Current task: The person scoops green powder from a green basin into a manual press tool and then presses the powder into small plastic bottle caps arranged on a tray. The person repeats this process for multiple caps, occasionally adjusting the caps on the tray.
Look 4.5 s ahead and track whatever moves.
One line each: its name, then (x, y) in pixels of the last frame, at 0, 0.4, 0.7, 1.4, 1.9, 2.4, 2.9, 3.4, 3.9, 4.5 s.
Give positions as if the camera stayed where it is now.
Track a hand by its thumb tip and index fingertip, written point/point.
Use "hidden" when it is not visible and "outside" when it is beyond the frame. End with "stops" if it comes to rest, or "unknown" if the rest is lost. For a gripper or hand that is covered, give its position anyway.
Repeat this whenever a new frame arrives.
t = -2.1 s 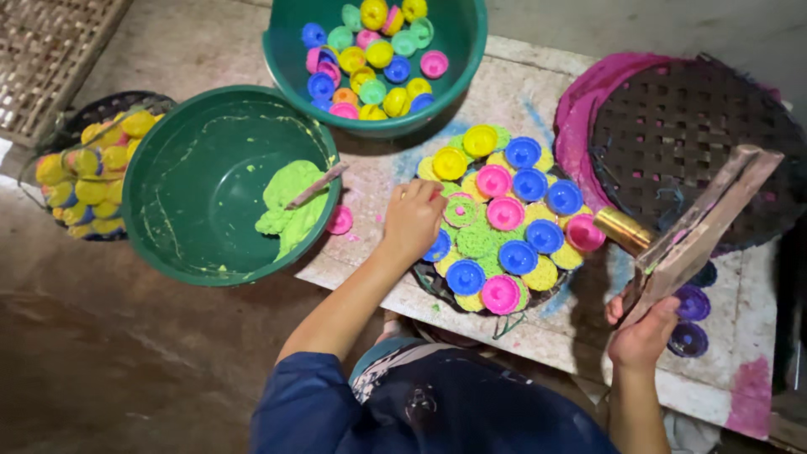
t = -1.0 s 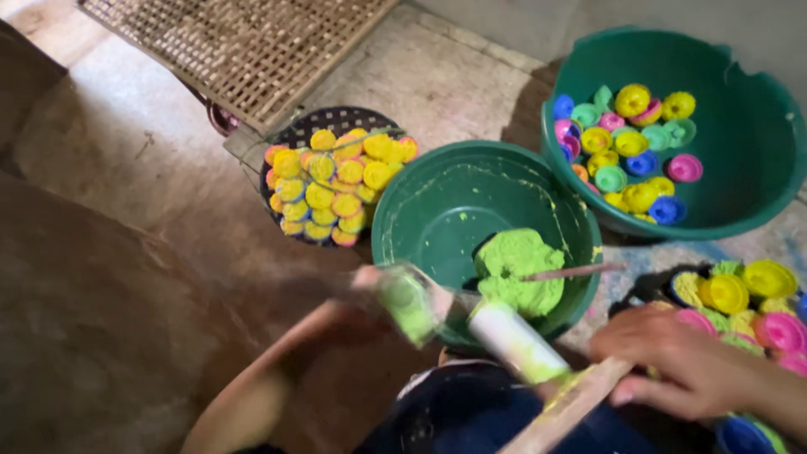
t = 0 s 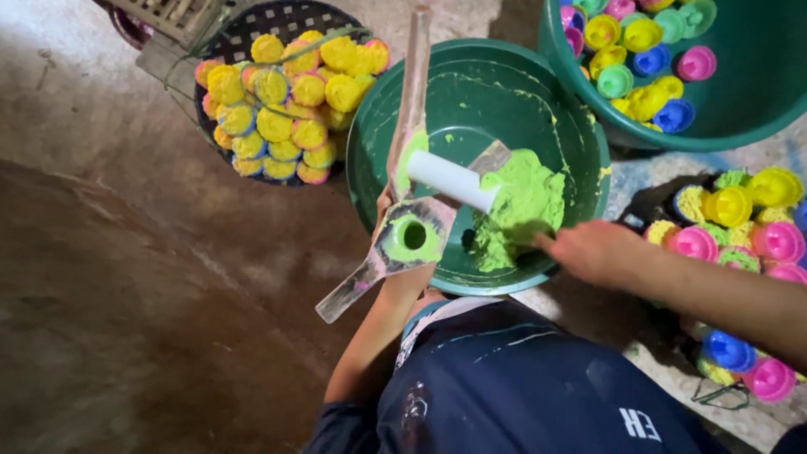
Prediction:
wooden hand press with plunger: (411, 214) (426, 207) (459, 217) (427, 199) (457, 206) (449, 203) (399, 130) (403, 106) (732, 319) outside
thin scooping stick: (542, 240) (580, 268) (560, 250) (510, 206) (503, 206) (496, 206) (491, 205) (506, 216) (509, 223) (509, 223)
green powder dough: (520, 208) (519, 221) (495, 222) (500, 213) (490, 215) (490, 218) (501, 210) (505, 214) (499, 205) (499, 205)
left hand: (451, 205)/(415, 177) (453, 207)/(430, 172) (483, 248)/(481, 188) (461, 206)/(458, 160) (490, 220)/(483, 158) (473, 202)/(466, 141) (440, 132)/(398, 78) (426, 122)/(380, 68) (624, 339)/(647, 303) outside
right hand: (568, 255)/(541, 237) (640, 280)/(603, 274) (563, 237)/(536, 218) (579, 245)/(563, 222) (535, 235)/(529, 224) (547, 248)/(531, 218) (504, 229)/(490, 187) (524, 235)/(512, 203) outside outside

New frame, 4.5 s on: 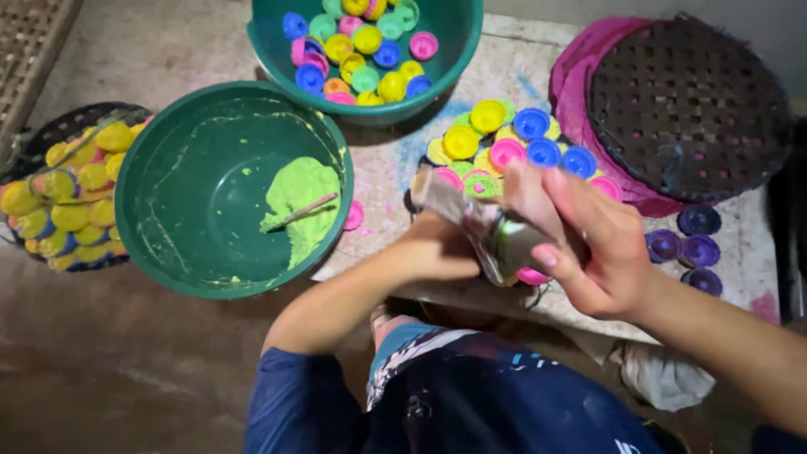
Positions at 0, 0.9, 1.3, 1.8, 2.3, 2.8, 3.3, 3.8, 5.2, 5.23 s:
wooden hand press with plunger: (511, 227) (488, 164) (472, 175) (471, 180) (475, 174) (489, 161) (536, 144) (522, 136) (537, 139) (538, 138)
left hand: (494, 264)/(516, 216) (382, 131)/(398, 100) (374, 125)/(389, 114) (375, 129)/(396, 116) (381, 121)/(400, 111) (380, 101)/(404, 94) (447, 205)/(438, 167) (411, 56)/(448, 60) (463, 103)/(477, 102) (467, 108)/(480, 109)
right hand: (542, 252)/(560, 160) (537, 171)/(529, 219) (517, 187)/(531, 230) (501, 190)/(518, 232) (503, 184)/(521, 225) (526, 180)/(532, 203) (573, 176)/(562, 195) (565, 154)/(555, 201) (567, 157)/(564, 181) (569, 156)/(565, 180)

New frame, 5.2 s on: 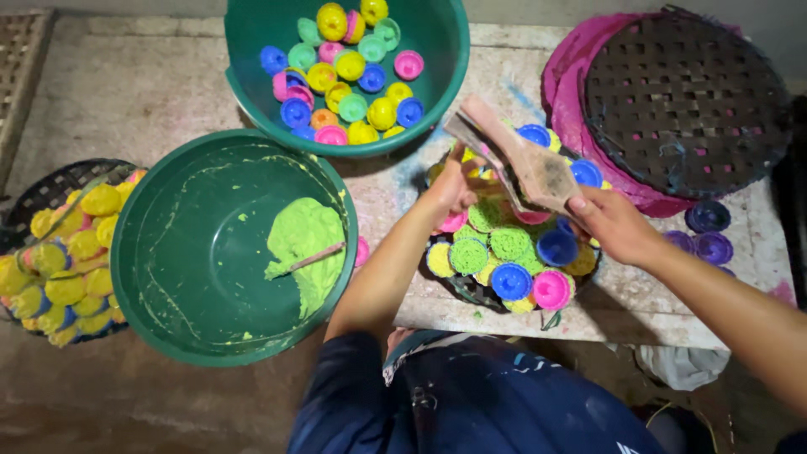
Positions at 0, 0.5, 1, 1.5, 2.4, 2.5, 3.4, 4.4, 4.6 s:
wooden hand press with plunger: (538, 178) (582, 167) (549, 177) (543, 175) (585, 162) (590, 158) (496, 448) (119, 322) (93, 362)
thin scooping stick: (314, 259) (314, 259) (314, 259) (314, 259) (314, 259) (314, 259) (314, 259) (314, 259) (279, 261)
left hand: (462, 147)/(475, 143) (502, 203)/(484, 154) (468, 105)/(475, 126) (468, 107)/(470, 127) (503, 145)/(522, 160) (520, 185)/(519, 154) (548, 411)/(547, 381) (142, 356)/(151, 328) (129, 351)/(92, 333)
right hand: (573, 198)/(569, 218) (621, 194)/(601, 239) (590, 184)/(601, 229) (577, 185)/(587, 209) (628, 181)/(619, 204) (633, 179)/(626, 203) outside/(547, 374) (186, 263)/(156, 243) (250, 280)/(239, 272)

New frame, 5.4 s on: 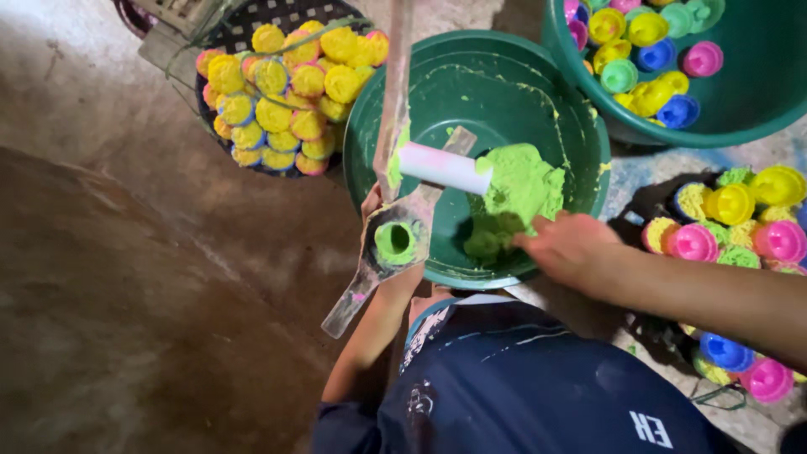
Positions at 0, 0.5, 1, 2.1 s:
wooden hand press with plunger: (396, 217) (381, 191) (463, 211) (428, 157)
thin scooping stick: (525, 237) (549, 223) hidden (538, 181)
green powder dough: (517, 199) (510, 190) (488, 215) (504, 200)
left hand: (426, 211)/(409, 194) (410, 190)/(389, 165) (496, 232)/(499, 181) (447, 153)/(420, 109)
right hand: (547, 258)/(523, 242) (594, 239)/(563, 229) (535, 249)/(508, 225) (561, 201)/(541, 174)

